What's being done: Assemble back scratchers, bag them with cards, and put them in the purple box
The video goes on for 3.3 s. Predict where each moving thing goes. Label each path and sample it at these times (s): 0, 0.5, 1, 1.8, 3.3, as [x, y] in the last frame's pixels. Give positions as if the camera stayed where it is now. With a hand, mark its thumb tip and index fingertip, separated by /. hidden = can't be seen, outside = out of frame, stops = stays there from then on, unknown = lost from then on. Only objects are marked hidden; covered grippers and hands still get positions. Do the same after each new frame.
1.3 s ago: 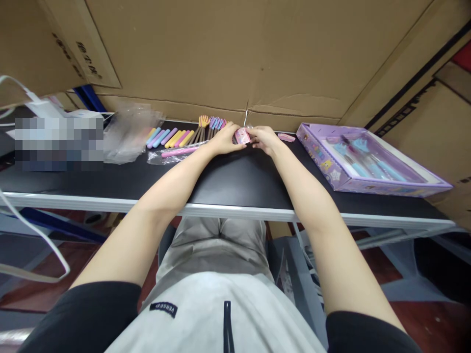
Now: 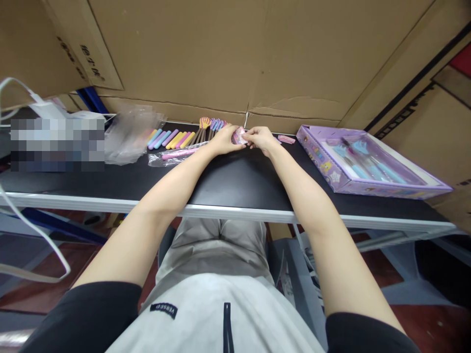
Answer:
pink back scratcher in clear bag: [190, 151] [190, 151] [221, 149] [205, 117] [225, 127]
small pink card: [239, 136] [240, 134] [249, 134] [173, 90] [199, 97]
left hand: [242, 147]/[242, 134] [241, 145]/[240, 125] [228, 149]/[229, 140] [198, 106]/[190, 104] [220, 120]/[215, 116]
right hand: [241, 137]/[245, 137] [242, 139]/[247, 139] [250, 136]/[254, 135] [229, 136]/[236, 132] [229, 141]/[225, 127]

